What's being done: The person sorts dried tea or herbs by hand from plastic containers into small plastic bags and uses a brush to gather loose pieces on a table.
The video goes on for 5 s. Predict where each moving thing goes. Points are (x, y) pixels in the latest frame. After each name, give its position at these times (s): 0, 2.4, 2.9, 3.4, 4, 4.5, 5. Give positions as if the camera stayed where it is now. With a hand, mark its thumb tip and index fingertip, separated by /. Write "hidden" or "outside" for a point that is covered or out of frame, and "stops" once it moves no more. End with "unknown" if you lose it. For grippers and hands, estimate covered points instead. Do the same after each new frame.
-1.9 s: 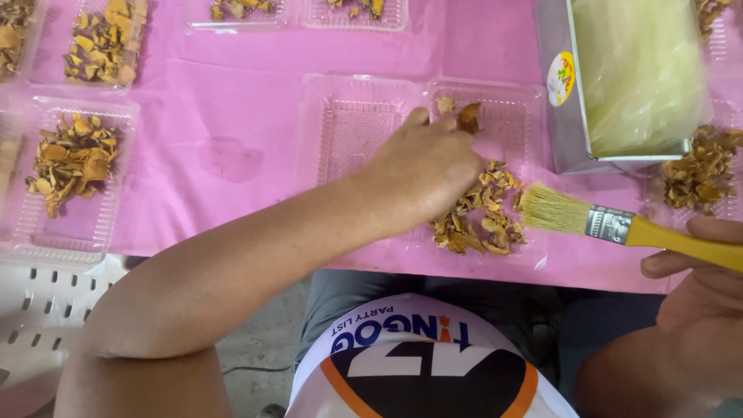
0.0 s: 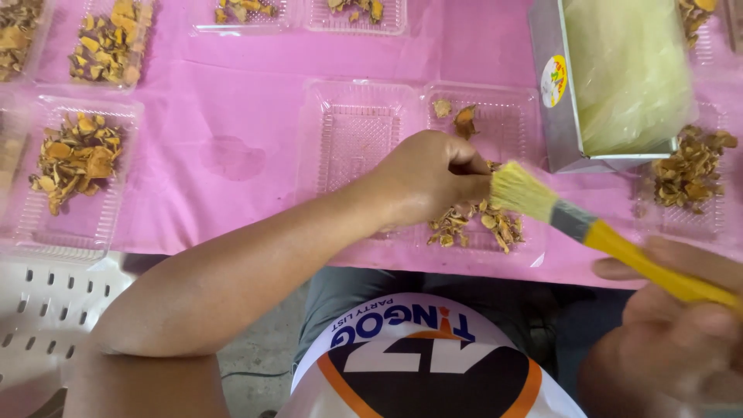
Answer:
yellow-handled paintbrush: (598, 235) (648, 234) (637, 234) (592, 253) (609, 226) (648, 233) (644, 236)
left hand: (499, 186)/(488, 201) (458, 216)/(458, 224) (466, 197)/(495, 200) (490, 202)/(506, 165) (489, 211)/(512, 171) (459, 111)/(473, 107) (452, 175)/(442, 191)
right hand: (701, 285)/(675, 248) outside/(721, 240) outside/(699, 247) (730, 287)/(652, 274) (740, 256)/(669, 241) outside/(716, 237) outside/(719, 249)

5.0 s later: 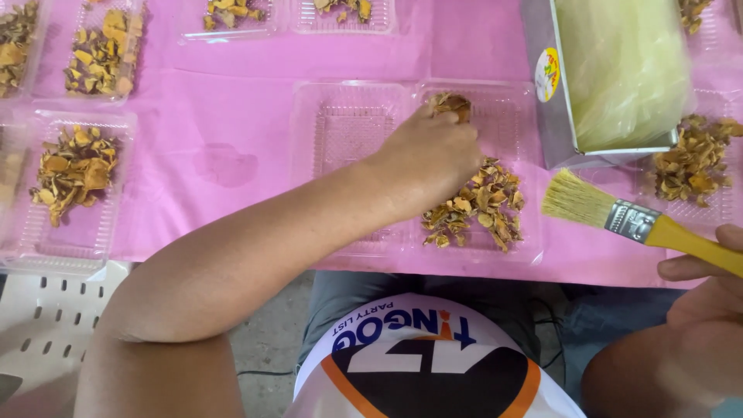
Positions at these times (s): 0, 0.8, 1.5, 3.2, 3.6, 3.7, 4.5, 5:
yellow-handled paintbrush: (655, 228) (653, 232) (611, 238) hidden hidden (667, 236) (612, 261) (612, 237)
left hand: (451, 171)/(442, 187) (438, 183)/(452, 201) (495, 180)/(490, 195) (438, 108)/(435, 115) (480, 200)/(475, 200) (482, 196)/(475, 204) (506, 181)/(504, 182) (509, 191)/(516, 188)
right hand: outside/(735, 238) outside/(719, 237) (714, 270)/(714, 246) unknown

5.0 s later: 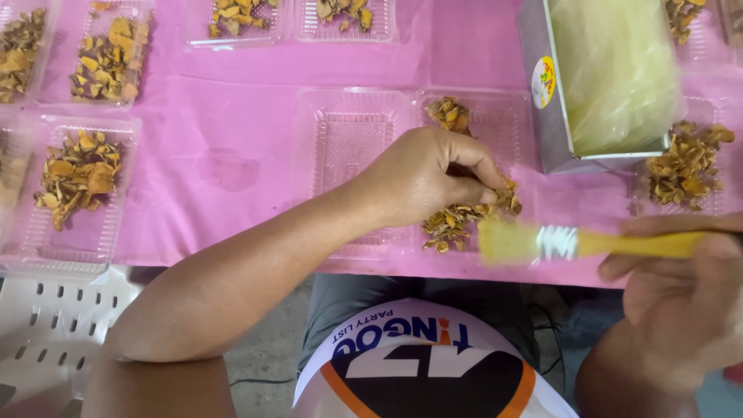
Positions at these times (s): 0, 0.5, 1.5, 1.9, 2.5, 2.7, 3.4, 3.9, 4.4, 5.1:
yellow-handled paintbrush: (598, 244) (630, 232) (650, 217) (534, 196) (520, 239) (495, 218) (613, 231) stops
pile of dried herb slices: (467, 216) (467, 216) (467, 216) (467, 216) (467, 226) (466, 227) hidden hidden hidden (490, 228)
left hand: (497, 199)/(504, 196) (461, 128)/(455, 138) (465, 173)/(465, 171) (409, 175)/(419, 180) (412, 177)/(426, 177) (414, 180)/(441, 178) (486, 239)/(495, 237) (487, 236)/(488, 250) (491, 227)/(485, 245) (488, 214)/(490, 225)
right hand: (716, 242)/(663, 236) outside/(675, 253) outside/(717, 226) (564, 248)/(562, 240) (569, 280)/(565, 274) (534, 270)/(526, 258) (692, 305)/(697, 279) (688, 294)/(712, 277) (693, 285)/(713, 269) (705, 278)/(681, 241)

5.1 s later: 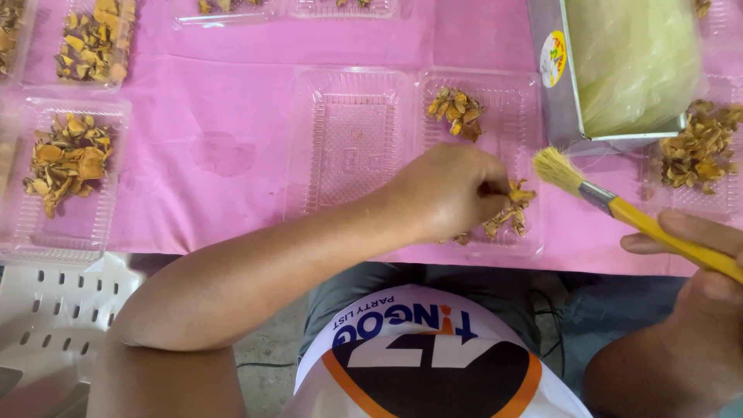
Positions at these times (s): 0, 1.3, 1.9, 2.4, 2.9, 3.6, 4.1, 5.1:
yellow-handled paintbrush: (633, 216) (673, 203) (651, 230) (647, 231) (657, 230) (614, 242) (650, 207) (647, 219)
left hand: (498, 200)/(499, 212) (504, 196)/(512, 193) (458, 130)/(487, 119) (429, 91)/(432, 107) (464, 207)/(463, 218) (497, 164)/(505, 177) (512, 148)/(516, 151) (480, 193)/(458, 198)
right hand: (728, 268)/(702, 228) outside/(707, 243) outside/(686, 259) outside/(701, 238) outside/(733, 231) (706, 295)/(702, 268) outside/(709, 233) outside/(712, 232)

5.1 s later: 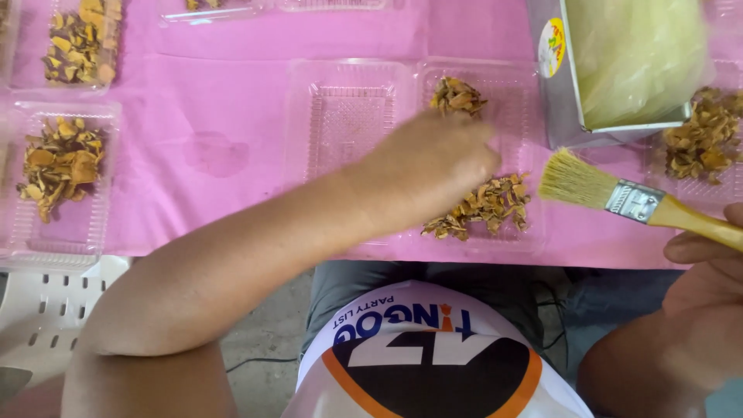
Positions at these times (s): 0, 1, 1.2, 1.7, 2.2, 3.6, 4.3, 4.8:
yellow-handled paintbrush: (657, 207) (655, 207) (648, 210) (629, 226) (623, 212) (662, 214) (658, 217) (655, 220)
left hand: (485, 184)/(462, 190) (478, 186)/(479, 209) (495, 183)/(504, 189) (501, 170)/(512, 161) (495, 178)/(506, 169) (418, 84)/(443, 94) (461, 206)/(450, 213) (424, 227)/(434, 242)
right hand: outside/(725, 218) outside/(730, 216) outside/(721, 220) outside/(703, 248) outside/(688, 213) outside/(735, 220) unknown

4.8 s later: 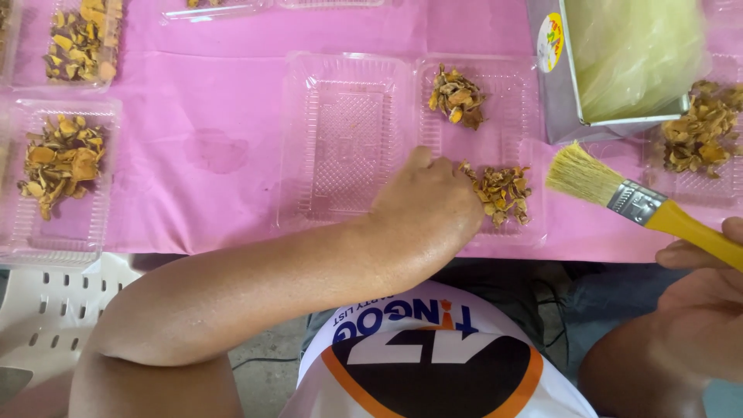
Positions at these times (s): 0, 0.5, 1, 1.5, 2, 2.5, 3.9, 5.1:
yellow-handled paintbrush: (658, 211) (662, 211) (631, 227) (638, 215) (637, 212) (652, 216) (639, 216) (629, 196)
left hand: (426, 220)/(436, 235) (472, 184)/(485, 202) (502, 168)/(524, 120) (500, 176)/(543, 116) (462, 197)/(561, 168) (446, 97)/(492, 91) (485, 189)/(489, 199) (491, 178)/(497, 177)
right hand: outside/(736, 222) outside/(730, 226) outside/(733, 219) outside/(738, 212) outside/(708, 215) outside/(715, 224) outside/(703, 218) outside/(687, 214)

